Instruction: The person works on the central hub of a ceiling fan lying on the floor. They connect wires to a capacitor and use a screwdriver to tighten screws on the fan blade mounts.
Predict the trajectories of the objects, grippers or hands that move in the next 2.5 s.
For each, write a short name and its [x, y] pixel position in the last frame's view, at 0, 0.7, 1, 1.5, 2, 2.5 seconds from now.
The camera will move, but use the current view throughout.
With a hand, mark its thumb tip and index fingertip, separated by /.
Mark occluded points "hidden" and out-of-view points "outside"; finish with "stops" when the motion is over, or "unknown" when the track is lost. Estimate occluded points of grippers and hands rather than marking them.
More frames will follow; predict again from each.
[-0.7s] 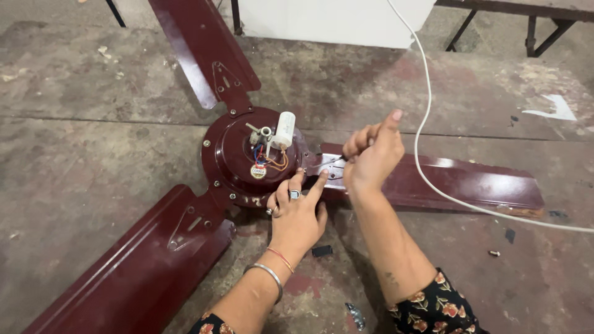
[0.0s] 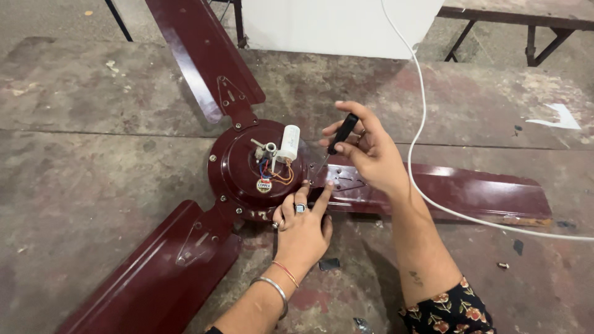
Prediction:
black-handled screwdriver: [339, 139] [338, 140] [343, 144] [340, 150] [344, 156] [348, 155]
right hand: [342, 146]/[341, 109] [329, 147]/[347, 115] [325, 141]/[354, 122] [344, 138]/[345, 124] [345, 140]/[360, 133] [348, 135]/[368, 131]

